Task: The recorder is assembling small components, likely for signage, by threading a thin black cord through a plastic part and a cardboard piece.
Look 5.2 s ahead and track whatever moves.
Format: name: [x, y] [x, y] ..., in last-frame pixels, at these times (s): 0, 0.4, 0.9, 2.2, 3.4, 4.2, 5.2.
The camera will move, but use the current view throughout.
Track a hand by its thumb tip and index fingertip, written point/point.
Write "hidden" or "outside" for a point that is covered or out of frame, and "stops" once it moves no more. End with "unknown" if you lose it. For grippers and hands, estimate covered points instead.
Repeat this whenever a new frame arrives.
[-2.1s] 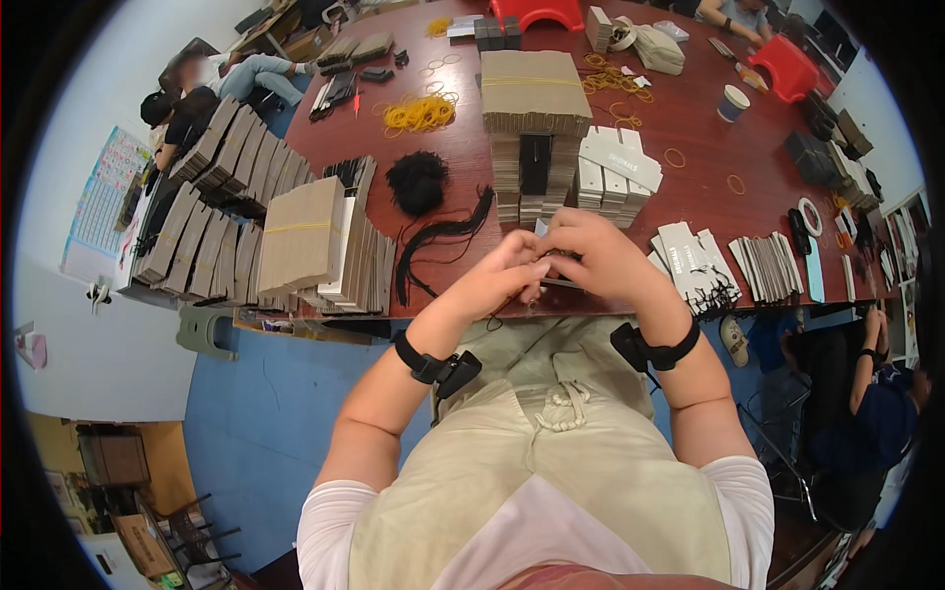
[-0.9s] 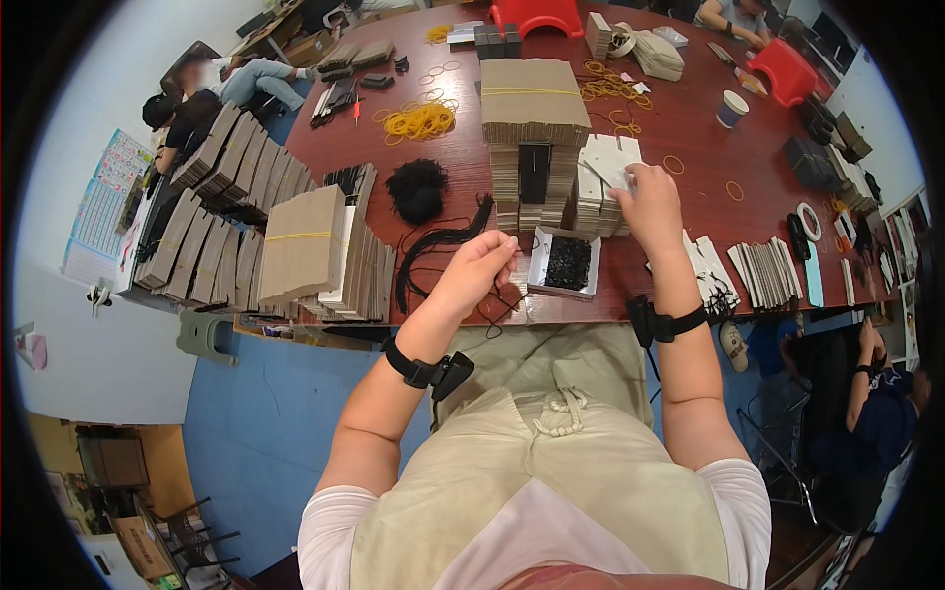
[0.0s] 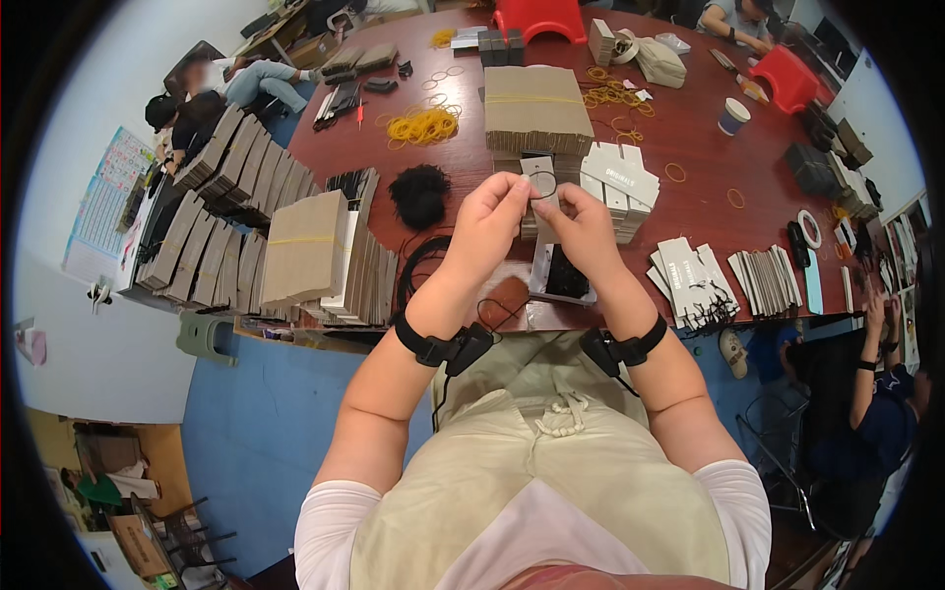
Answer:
white cardboard tag: [539, 184] [537, 177] [552, 188] [532, 239] [503, 267] [528, 271] [670, 281]
thin black cord: [540, 184] [525, 199] [528, 201] [522, 234] [515, 253] [539, 262] [709, 316]
left hand: [526, 184]/[538, 199] [508, 209]/[521, 222] [515, 219]/[517, 221] [493, 261]/[497, 254] [514, 280]/[513, 240] [539, 287]/[538, 230] [534, 275]/[532, 276]
right hand: [541, 208]/[549, 206] [532, 185]/[560, 168] [546, 202]/[557, 190] [579, 187]/[554, 178] [542, 215]/[535, 217] [545, 259]/[560, 268] [552, 280]/[543, 263]

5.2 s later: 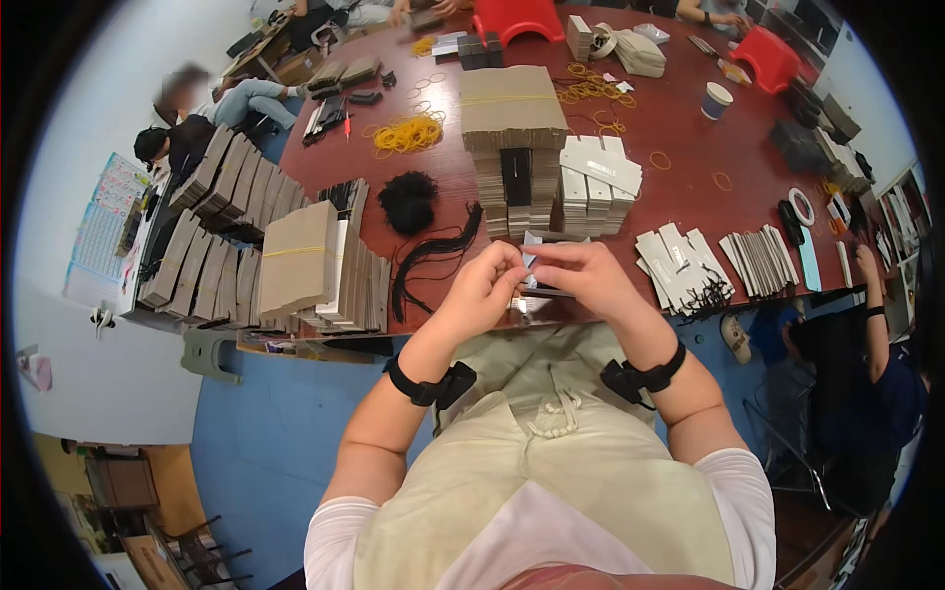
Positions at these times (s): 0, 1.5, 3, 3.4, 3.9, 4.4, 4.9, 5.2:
thin black cord: [527, 271] [498, 280] [495, 276] [504, 272] [510, 260] stops
small black plastic fastener: hidden hidden hidden [529, 243] [517, 254] [513, 251] [519, 261] [519, 260]
left hand: [521, 269]/[519, 271] [478, 250]/[505, 234] [495, 259]/[499, 262] [502, 259]/[504, 260] [504, 264]/[505, 263] [504, 260]/[508, 260] [509, 270]/[514, 272] [510, 267]/[515, 268]
right hand: [538, 273]/[529, 257] [494, 256]/[493, 255] [548, 254]/[544, 245] [534, 246]/[527, 239] [525, 249]/[516, 250] [519, 251]/[509, 250] [524, 255]/[517, 256] [523, 256]/[516, 255]

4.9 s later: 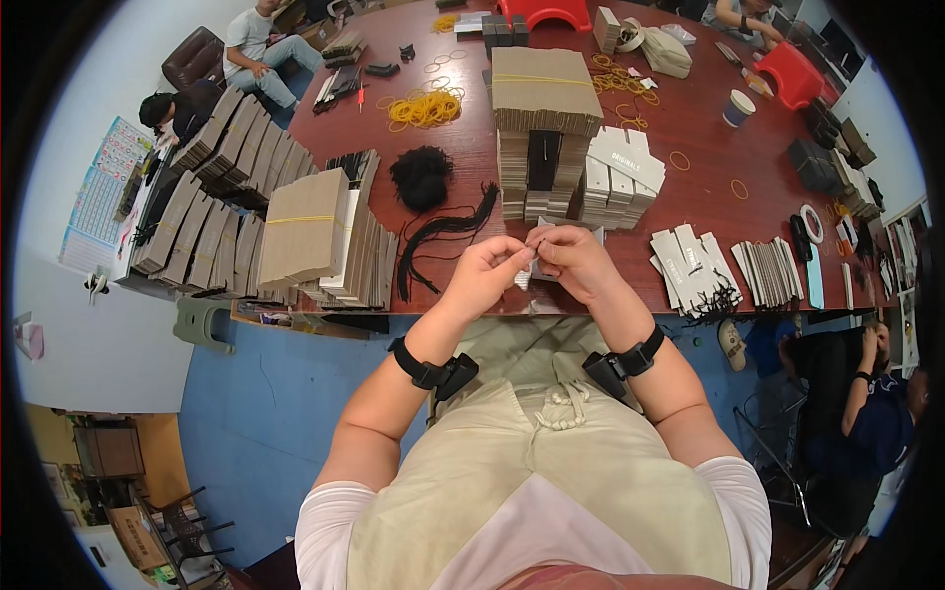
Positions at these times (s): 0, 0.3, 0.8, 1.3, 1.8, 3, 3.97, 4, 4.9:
thin black cord: [533, 251] [533, 249] [530, 268] [528, 244] [530, 247] [549, 238] [528, 254] [528, 254] [534, 268]
small black plastic fastener: [536, 248] [536, 247] [537, 270] [528, 253] [530, 247] [528, 248] [527, 254] [527, 254] [526, 272]
left hand: [525, 256]/[530, 259] [527, 254]/[532, 255] [525, 267]/[523, 275] [516, 231]/[511, 229] [520, 248]/[518, 243] [517, 247]/[526, 239] [515, 260]/[517, 256] [515, 261]/[517, 256] [518, 277]/[513, 283]
right hand: [542, 243]/[534, 243] [540, 244]/[533, 242] [550, 252]/[544, 245] [529, 258]/[531, 257] [539, 240]/[542, 243] [538, 251]/[547, 251] [542, 258]/[538, 246] [542, 259]/[539, 249] [550, 267]/[550, 267]

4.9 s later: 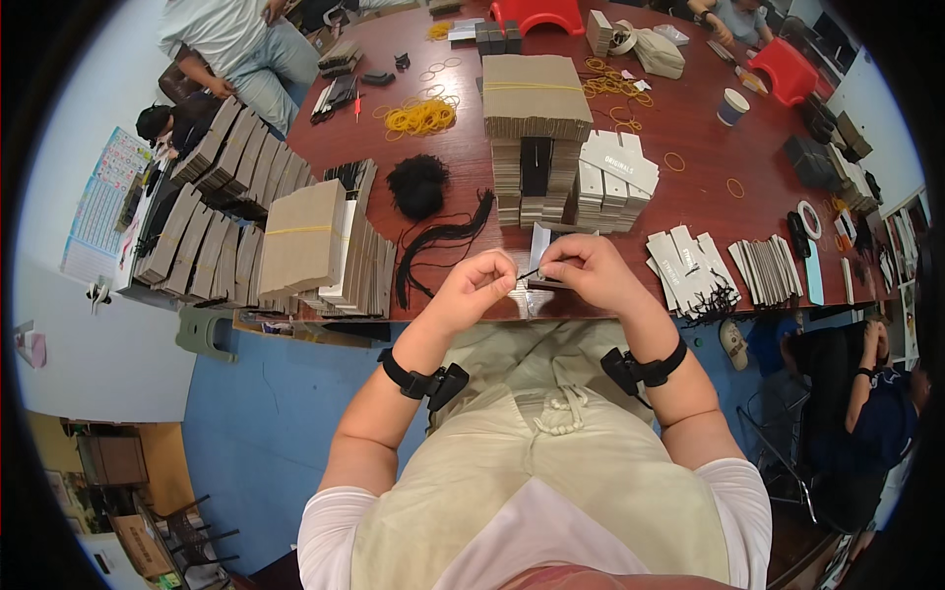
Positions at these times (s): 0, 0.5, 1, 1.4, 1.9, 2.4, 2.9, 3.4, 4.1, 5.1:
thin black cord: [529, 273] [535, 293] [532, 273] [530, 269] [541, 189] [525, 172] [525, 177] [525, 178] [526, 194] hidden
white cardboard tag: [617, 158] [602, 159] [602, 157] [613, 153] [542, 178] [527, 168] [530, 163] [528, 173] [541, 224] hidden
left hand: [513, 282]/[508, 289] [532, 273]/[532, 286] [526, 265]/[530, 278] [514, 262]/[517, 266] [517, 192]/[521, 197] [517, 184]/[518, 198] [516, 192]/[515, 204] [514, 193]/[515, 206] [513, 214]/[519, 220] [479, 227]/[490, 216]
right hand: [545, 272]/[545, 272] [606, 179]/[610, 174] [621, 175]/[626, 161] [631, 167]/[636, 156] [549, 195]/[558, 193] [535, 164]/[550, 152] [540, 166]/[545, 138] [548, 166]/[549, 147] [531, 184]/[532, 181] [543, 224]/[531, 199]

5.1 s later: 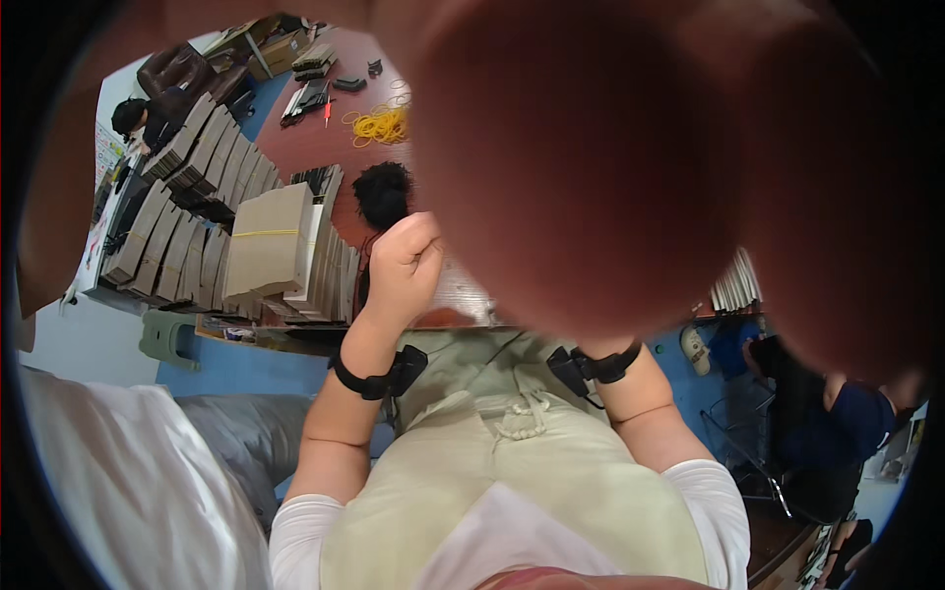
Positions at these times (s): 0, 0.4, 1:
left hand: [444, 234]/[456, 223] [473, 280]/[479, 241] [473, 288]/[469, 252]
right hand: [508, 232]/[496, 207] [497, 235]/[484, 225] [507, 244]/[496, 234]

